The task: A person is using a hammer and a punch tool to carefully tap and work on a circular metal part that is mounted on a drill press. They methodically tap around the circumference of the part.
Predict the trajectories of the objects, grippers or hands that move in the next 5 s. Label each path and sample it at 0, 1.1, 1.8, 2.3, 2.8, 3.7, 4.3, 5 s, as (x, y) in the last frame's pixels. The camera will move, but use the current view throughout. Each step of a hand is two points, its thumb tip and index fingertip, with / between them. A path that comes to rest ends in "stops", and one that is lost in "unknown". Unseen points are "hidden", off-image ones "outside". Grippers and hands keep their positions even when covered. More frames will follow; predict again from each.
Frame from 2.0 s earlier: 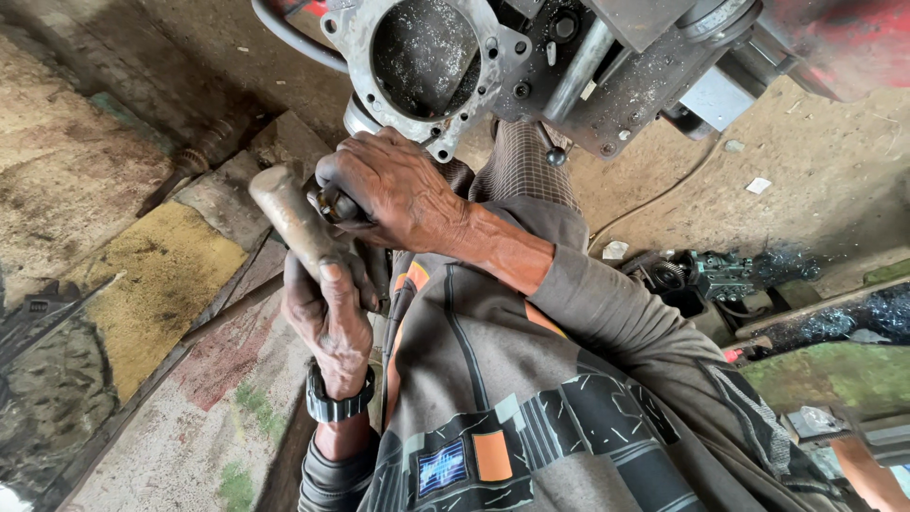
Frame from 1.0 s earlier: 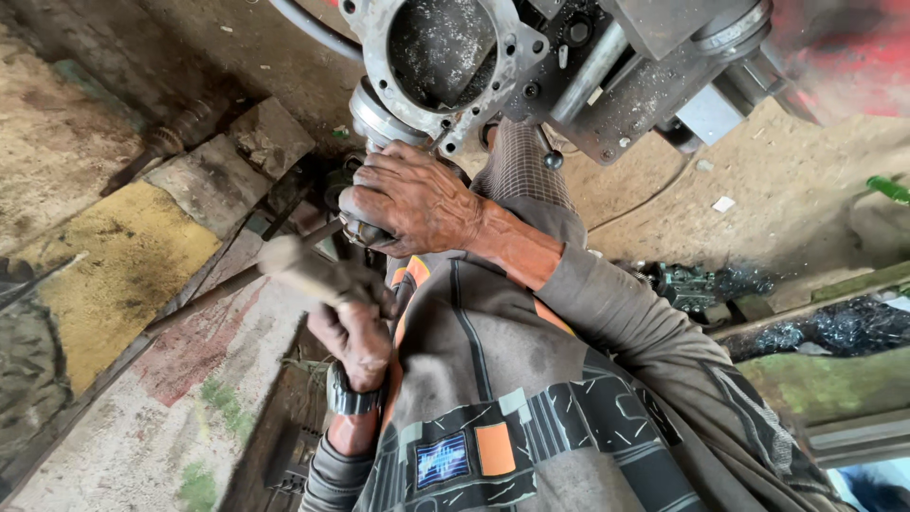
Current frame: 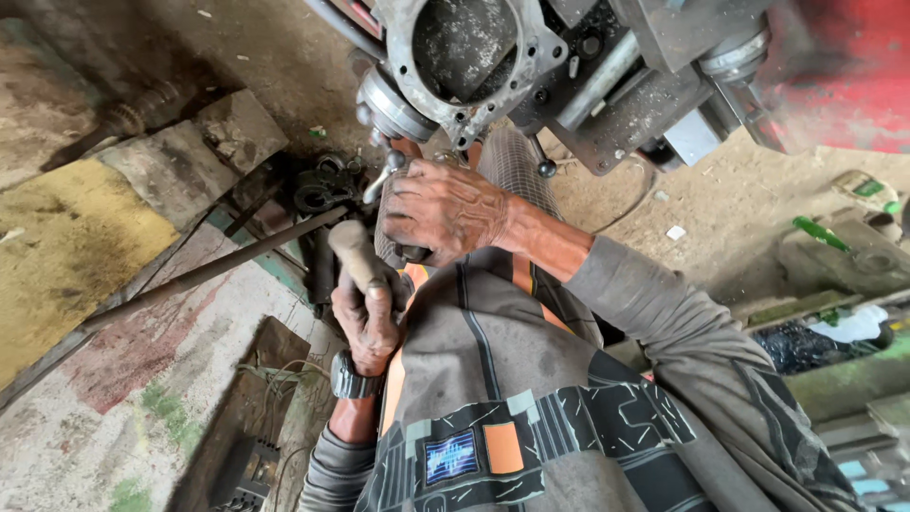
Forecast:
metal bar hammer: (361, 262) (355, 244) (362, 232) (368, 226) (376, 229) (351, 234) (358, 235) (373, 216)
dark-handled punch tool: (409, 247) (402, 169) (411, 139) (455, 147) (473, 176) (460, 166) (476, 153) (548, 121)
left hand: (378, 286)/(392, 294) (373, 281)/(382, 294) (385, 273)/(383, 287) (394, 266)/(368, 256) (386, 269)/(376, 284) (361, 272)/(363, 279) (368, 270)/(368, 282) (381, 251)/(369, 272)
right hand: (394, 272)/(400, 238) (374, 192)/(383, 127) (388, 139)/(412, 110) (424, 152)/(427, 150) (459, 197)/(474, 183) (443, 158)/(475, 169) (501, 132)/(508, 144) (623, 89)/(593, 98)

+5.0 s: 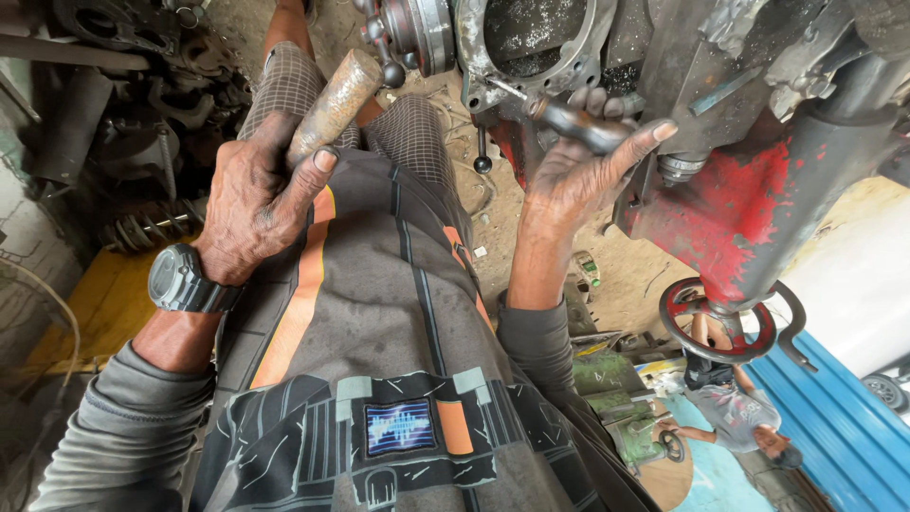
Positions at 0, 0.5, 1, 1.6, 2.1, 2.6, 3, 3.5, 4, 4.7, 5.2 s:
metal bar hammer: (333, 111) (384, 82) hidden hidden hidden hidden (363, 1) (349, 42) (375, 69) (383, 75) (623, 121)
dark-handled punch tool: (580, 127) (582, 86) (637, 23) outside outside (565, 6) (595, 7) (581, 91) (582, 120) (587, 119) (541, 80)
left hand: (328, 161)/(286, 179) (373, 136)/(346, 131) (541, 23)/(528, 7) outside unknown
right hand: (668, 142)/(625, 131) (665, 44)/(636, 64) outside/(610, 19) outside/(604, 4) outside/(596, 4) outside outside (658, 47)/(633, 73) (635, 120)/(614, 119) (621, 135)/(604, 107) (563, 68)/(562, 68)

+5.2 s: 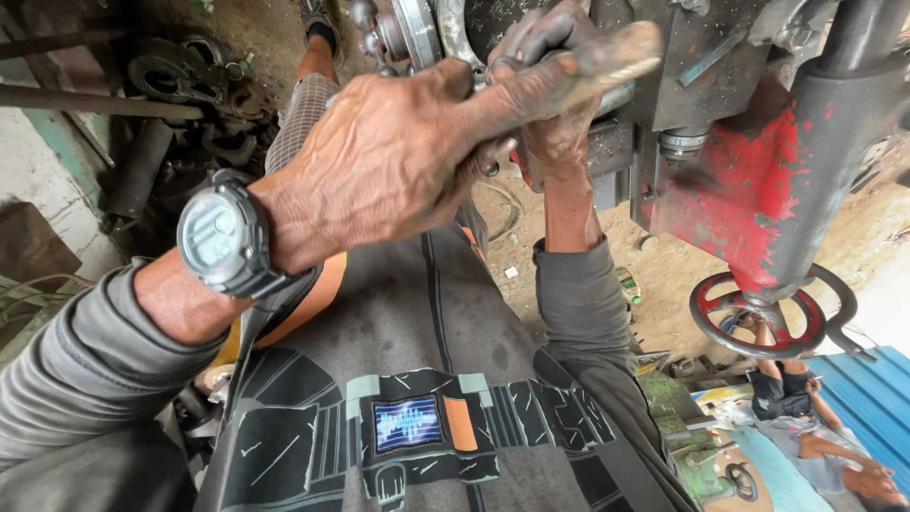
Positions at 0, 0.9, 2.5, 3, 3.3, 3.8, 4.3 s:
metal bar hammer: (576, 78) (466, 206) (378, 226) (414, 115) (438, 39) outside outside
dark-handled punch tool: (519, 68) (462, 155) (443, 171) (538, 186) (573, 198) (567, 237) (470, 246)
left hand: (499, 148)/(563, 71) (434, 259)/(429, 210) (369, 266)/(361, 224) unknown
right hand: (537, 53)/(538, 55) (412, 147)/(438, 152) (442, 222)/(413, 164) (520, 175)/(528, 180) (554, 193)/(555, 199) (554, 209)/(554, 219) (463, 222)/(466, 237)

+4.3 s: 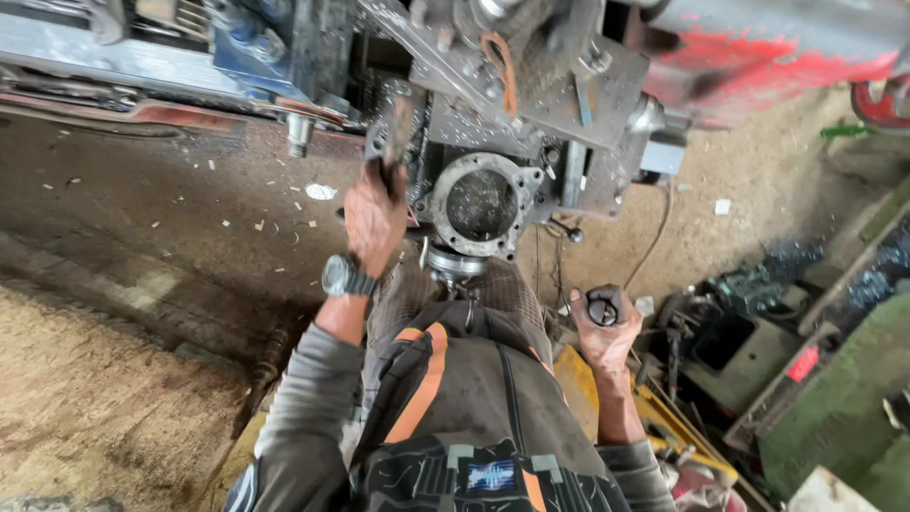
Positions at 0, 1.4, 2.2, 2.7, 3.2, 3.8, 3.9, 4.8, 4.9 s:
dark-handled punch tool: (601, 309) (460, 278) (487, 249) (513, 252) (494, 247) (482, 269) stops
left hand: (404, 176)/(392, 185) (481, 273)/(466, 263) (484, 272)/(482, 252) (529, 268)/(512, 264) (476, 257)/(471, 265) (512, 281)/(474, 268) (509, 279)/(472, 263) (526, 270)/(478, 279) (519, 277)/(472, 279)
right hand: (580, 301)/(592, 307) (479, 356)/(495, 329) (487, 264)/(472, 257) (494, 264)/(485, 259) (491, 265)/(483, 261) (495, 266)/(479, 265) stops

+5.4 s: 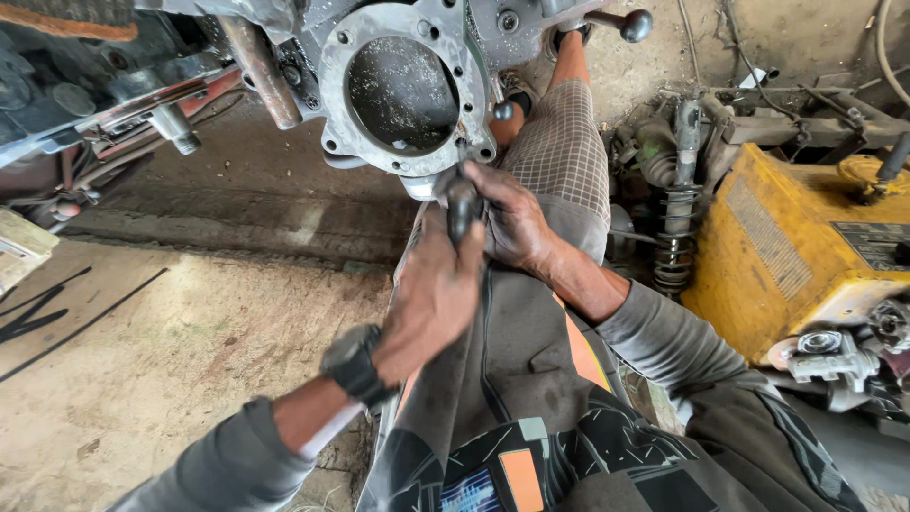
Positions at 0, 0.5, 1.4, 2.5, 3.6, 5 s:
dark-handled punch tool: (461, 208) (431, 214) (439, 181) (408, 176) (402, 175) (392, 149)
left hand: (479, 228)/(461, 228) (438, 245)/(417, 232) (432, 216)/(425, 229) (404, 235)/(400, 189) (390, 208)/(406, 182) (393, 181)/(399, 164)
right hand: (468, 175)/(454, 186) (447, 178)/(414, 189) (457, 171)/(434, 178) (458, 186)/(427, 182) (447, 167)/(431, 171) (440, 163)/(421, 163)

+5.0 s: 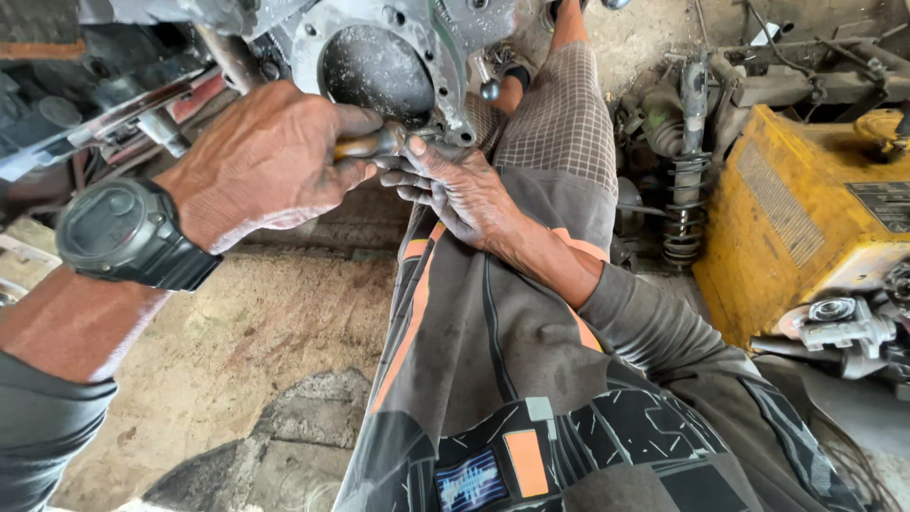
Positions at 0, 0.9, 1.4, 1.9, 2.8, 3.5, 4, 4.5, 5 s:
metal bar hammer: (230, 60) (230, 60) (230, 60) (230, 60) (230, 60) (230, 60) outside (264, 225) (325, 264)
dark-handled punch tool: (365, 145) (404, 135) (412, 136) (390, 150) (393, 197) (458, 200) (578, 222) (551, 191) (519, 181)
left hand: (366, 177)/(372, 159) (369, 170)/(375, 183) (378, 197)/(388, 210) (380, 187)/(389, 179) (401, 242)/(392, 224) (322, 186)/(301, 158) (258, 38)/(202, 43) (311, 259)/(319, 245) (349, 294)/(354, 298)
right hand: (415, 155)/(399, 156) (431, 159)/(433, 175) (435, 160)/(422, 169) (458, 171)/(476, 169) (460, 152)/(489, 131) (437, 213)/(443, 178) (537, 245)/(562, 239) (513, 217)/(540, 178) (496, 194)/(516, 165)

